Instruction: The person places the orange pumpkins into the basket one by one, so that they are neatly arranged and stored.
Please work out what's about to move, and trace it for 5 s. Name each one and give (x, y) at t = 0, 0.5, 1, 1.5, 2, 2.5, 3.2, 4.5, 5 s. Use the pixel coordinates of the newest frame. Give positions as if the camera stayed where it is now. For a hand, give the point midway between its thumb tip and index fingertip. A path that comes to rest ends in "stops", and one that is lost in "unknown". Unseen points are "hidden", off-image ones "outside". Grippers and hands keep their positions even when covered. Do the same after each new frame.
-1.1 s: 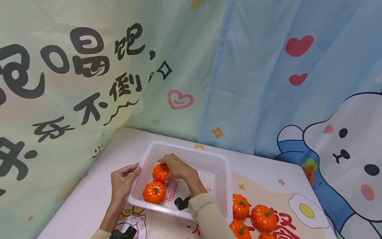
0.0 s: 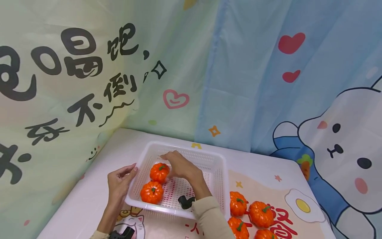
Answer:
right hand: (169, 167) (176, 166) (187, 166) (205, 168) (226, 171) (236, 177) (238, 189) (237, 197) (237, 197)

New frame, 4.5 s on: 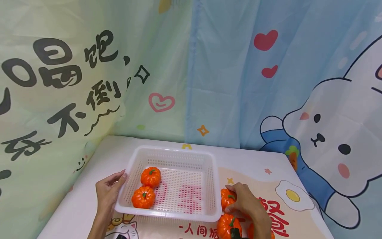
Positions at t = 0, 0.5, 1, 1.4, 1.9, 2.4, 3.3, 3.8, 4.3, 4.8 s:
small orange pumpkin: (229, 200) (229, 199) (230, 197) (230, 196) (231, 194) (232, 192) (233, 192) (232, 192) stops
right hand: (228, 194) (228, 194) (229, 192) (230, 191) (232, 189) stops

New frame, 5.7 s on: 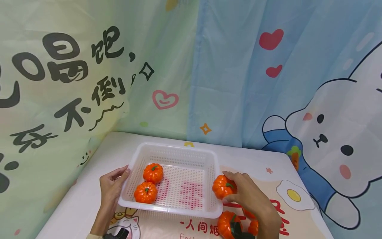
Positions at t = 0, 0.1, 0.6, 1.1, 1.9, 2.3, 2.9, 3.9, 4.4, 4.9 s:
small orange pumpkin: (224, 187) (223, 187) (216, 187) (211, 187) (200, 190) (195, 192) (187, 194) (177, 195) (173, 196) (169, 196)
right hand: (226, 184) (224, 184) (217, 184) (213, 184) (202, 188) (197, 190) (189, 192) (180, 193) (176, 193) (174, 194)

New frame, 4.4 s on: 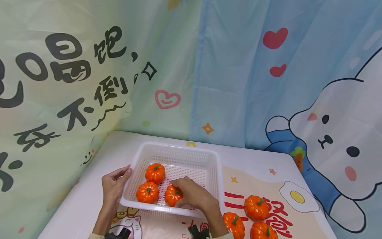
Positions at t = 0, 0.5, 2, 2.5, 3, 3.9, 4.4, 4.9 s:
right hand: (178, 193) (176, 194) (175, 192) (180, 190) (190, 185) (207, 182) (221, 182) (236, 185)

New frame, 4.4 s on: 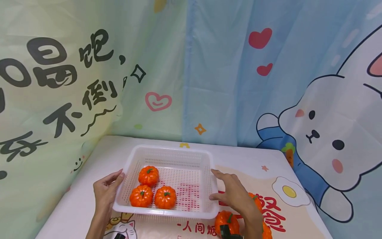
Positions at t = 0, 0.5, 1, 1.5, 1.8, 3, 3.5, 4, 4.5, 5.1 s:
small orange pumpkin: (252, 203) (252, 203) (252, 203) (252, 203) (252, 203) (250, 203) (248, 201) (246, 199) (246, 197) (244, 196)
right hand: (214, 181) (229, 184) (240, 186) (246, 191) (249, 194) (249, 198) (248, 197) (245, 195) stops

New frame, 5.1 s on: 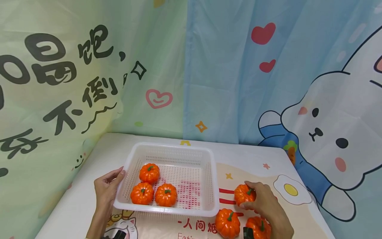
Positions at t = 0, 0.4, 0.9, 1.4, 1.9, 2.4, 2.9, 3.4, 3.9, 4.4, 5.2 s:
small orange pumpkin: (245, 195) (245, 194) (243, 192) (243, 190) (242, 189) (241, 188) (241, 186) (239, 183) (233, 182) (225, 180) (216, 179)
right hand: (245, 191) (245, 190) (243, 188) (243, 186) (242, 184) (242, 184) (241, 181) (238, 179) (232, 178) (224, 176) (215, 176)

